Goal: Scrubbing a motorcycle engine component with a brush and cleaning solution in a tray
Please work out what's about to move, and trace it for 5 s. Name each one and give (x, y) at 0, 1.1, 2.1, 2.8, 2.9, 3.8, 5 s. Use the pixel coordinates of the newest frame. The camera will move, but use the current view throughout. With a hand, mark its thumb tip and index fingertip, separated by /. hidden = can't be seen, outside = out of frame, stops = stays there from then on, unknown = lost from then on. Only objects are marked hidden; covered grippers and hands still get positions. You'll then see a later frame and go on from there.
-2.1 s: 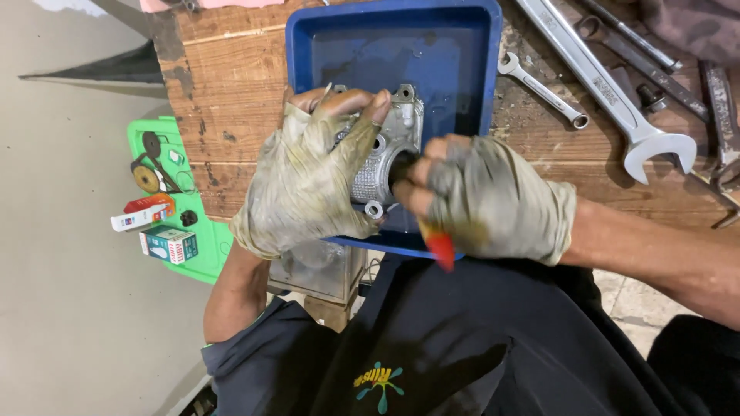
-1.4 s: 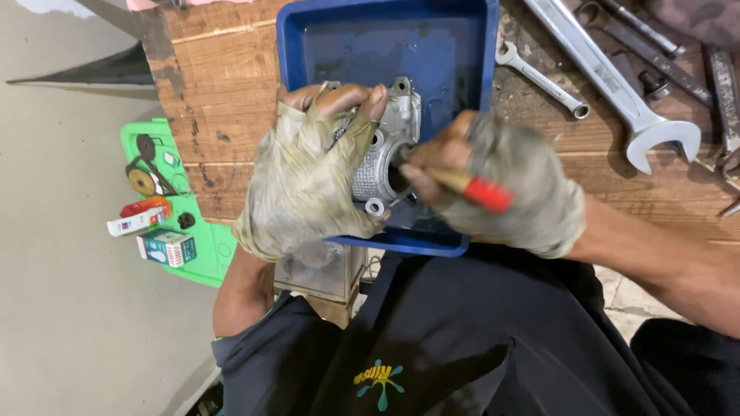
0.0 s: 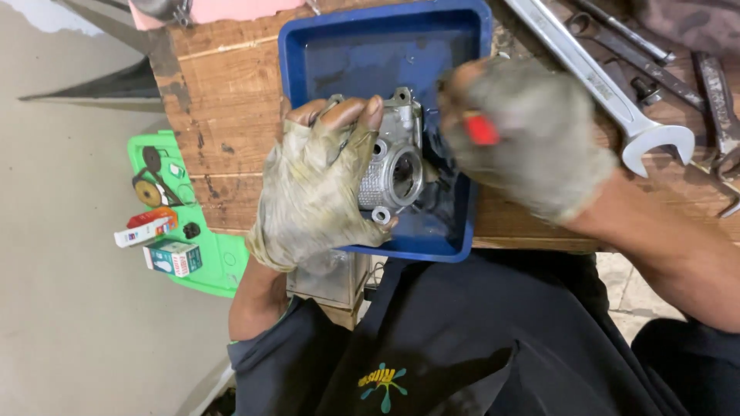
silver engine cylinder head: (372, 159) (360, 141) (372, 138) (373, 135) (375, 128) (370, 158) (372, 152)
wooden brush with red tip: (462, 125) (420, 157) (475, 168) (491, 152) (481, 134) (499, 195) (447, 205)
left hand: (393, 217)/(373, 103) (398, 165)/(338, 81) (411, 187)/(338, 87) (422, 183)/(324, 79) (426, 170)/(314, 70) (404, 210)/(380, 81) (389, 202)/(364, 99)
right hand: (451, 103)/(450, 121) (391, 143)/(397, 152) (448, 162)/(462, 191) (462, 123)/(465, 126) (462, 109)/(467, 123) (454, 169)/(462, 175) (396, 206)/(402, 201)

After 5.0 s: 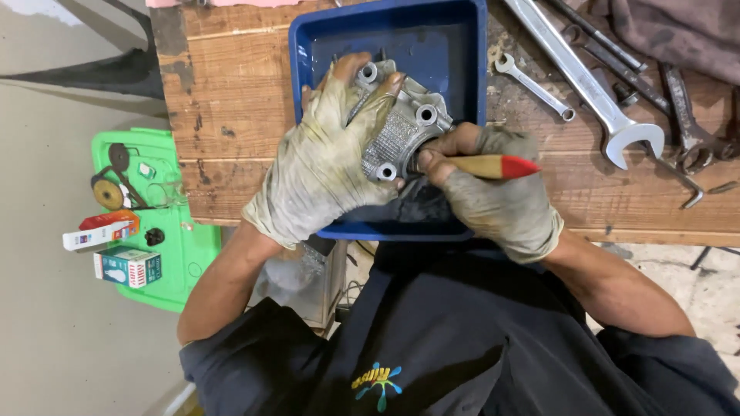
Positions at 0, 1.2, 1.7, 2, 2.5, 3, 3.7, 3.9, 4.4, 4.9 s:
silver engine cylinder head: (391, 125) (397, 118) (396, 118) (396, 116) (397, 112) (399, 115) (401, 109) (391, 104) (373, 96) (375, 93)
wooden brush with red tip: (472, 165) (459, 199) (491, 145) (436, 205) (461, 172) (462, 178) (540, 100) (523, 98) (465, 129) (507, 102)
left hand: (400, 179)/(392, 68) (399, 179)/(393, 90) (407, 177)/(388, 88) (409, 169)/(387, 85) (410, 164)/(390, 81) (408, 178)/(389, 72) (410, 132)/(392, 11) (403, 124)/(378, 8) (359, 92)/(348, 5) (345, 87)/(356, 23)
right hand: (425, 163)/(425, 165) (455, 185)/(472, 186) (446, 135)/(448, 145) (420, 172)/(417, 158) (433, 144)/(438, 161) (458, 149)/(464, 187) (497, 104)/(483, 108) (485, 99)/(483, 104) (452, 108)/(455, 128) (501, 131)/(464, 109)

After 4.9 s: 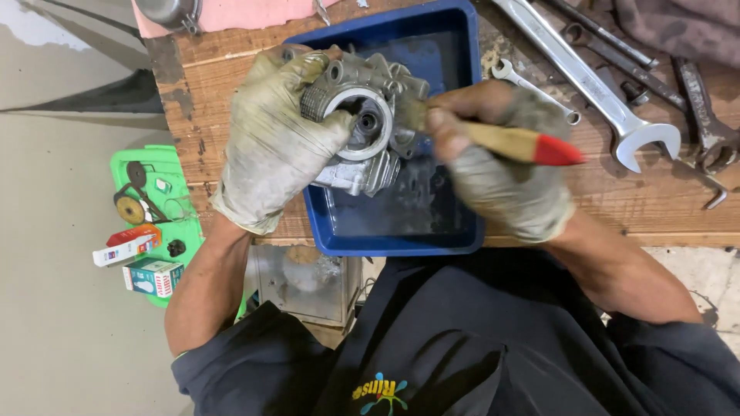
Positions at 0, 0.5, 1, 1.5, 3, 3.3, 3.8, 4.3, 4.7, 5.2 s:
silver engine cylinder head: (364, 122) (358, 119) (359, 118) (361, 127) (366, 147) (374, 148) (368, 147) (370, 152) (371, 146) (361, 147)
wooden brush with red tip: (488, 136) (482, 135) (487, 130) (510, 136) (499, 109) (435, 54) (498, 65) (472, 73) (482, 83) (474, 186)
left hand: (333, 119)/(339, 57) (327, 119)/(340, 66) (329, 119)/(340, 62) (343, 124)/(347, 70) (353, 151)/(359, 84) (365, 157)/(366, 83) (351, 151)/(357, 83) (368, 164)/(365, 95) (352, 151)/(344, 84) (357, 144)/(330, 89)
right hand: (483, 167)/(447, 143) (430, 148)/(426, 144) (483, 136)/(435, 141) (431, 124)/(414, 140) (475, 79)/(478, 98) (395, 67)/(397, 84) (444, 91)/(437, 101) (430, 90)/(443, 113) (441, 92)/(444, 102) (433, 197)/(436, 193)

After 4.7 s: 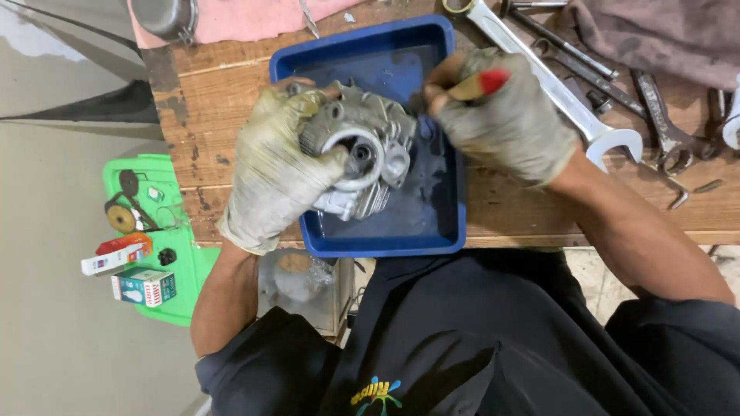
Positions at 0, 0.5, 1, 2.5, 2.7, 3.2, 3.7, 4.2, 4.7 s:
silver engine cylinder head: (358, 150) (349, 151) (351, 152) (351, 141) (349, 145) (347, 150) (352, 147) (346, 148) (338, 148)
wooden brush with red tip: (460, 91) (452, 185) (449, 199) (436, 249) (414, 232) (445, 224) (439, 219) (444, 222) (428, 203)
left hand: (341, 155)/(332, 92) (345, 148)/(320, 96) (342, 149)/(324, 96) (341, 138)/(319, 92) (336, 139)/(322, 98) (331, 139)/(325, 100) (341, 142)/(320, 94) (326, 145)/(312, 96) (318, 145)/(304, 100)
right hand: (422, 99)/(426, 109) (415, 195)/(418, 193) (413, 203)/(406, 195) (433, 237)/(426, 238) (408, 219)/(414, 224) (408, 214)/(402, 212) (435, 201)/(431, 206) (414, 212)/(415, 221) (409, 181)/(418, 203)

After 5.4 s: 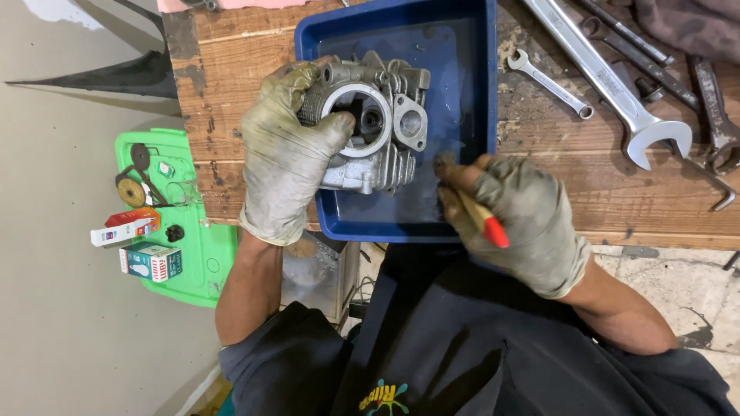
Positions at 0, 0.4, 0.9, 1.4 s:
wooden brush with red tip: (471, 205) (458, 213) (496, 208) (478, 204)
left hand: (345, 120)/(324, 64) (344, 120)/(325, 67) (348, 119)/(333, 66) (354, 118)/(337, 72)
right hand: (444, 192)/(444, 180) (444, 192)/(442, 182) (455, 191)/(444, 178) (436, 212)/(429, 199)

